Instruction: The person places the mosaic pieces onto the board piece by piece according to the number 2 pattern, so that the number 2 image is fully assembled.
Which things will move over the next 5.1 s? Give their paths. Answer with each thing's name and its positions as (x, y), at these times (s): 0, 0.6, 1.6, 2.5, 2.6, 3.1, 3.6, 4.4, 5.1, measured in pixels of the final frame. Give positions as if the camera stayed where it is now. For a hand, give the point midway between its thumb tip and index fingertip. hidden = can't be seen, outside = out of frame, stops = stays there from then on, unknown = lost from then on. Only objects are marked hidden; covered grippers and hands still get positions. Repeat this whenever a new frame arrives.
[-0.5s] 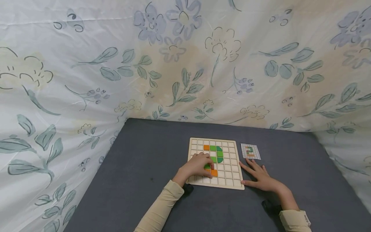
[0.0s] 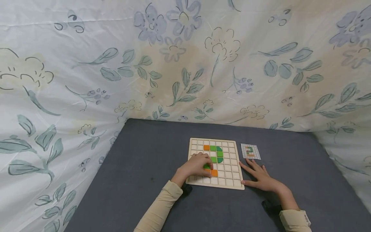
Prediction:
left hand: (214, 175) (209, 173) (196, 169) (186, 168) (185, 169) (182, 172) stops

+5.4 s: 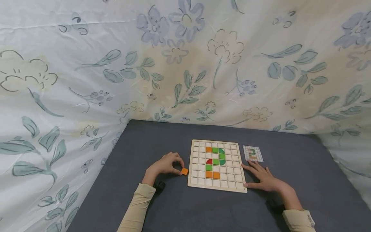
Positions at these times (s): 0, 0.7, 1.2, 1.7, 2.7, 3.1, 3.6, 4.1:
orange square mosaic tile: (185, 171) (187, 169) (193, 169) (201, 170) (212, 174) (217, 175) (221, 175) (224, 176)
left hand: (184, 173) (186, 170) (193, 171) (200, 172) (212, 176) (217, 177) (221, 177) (223, 178)

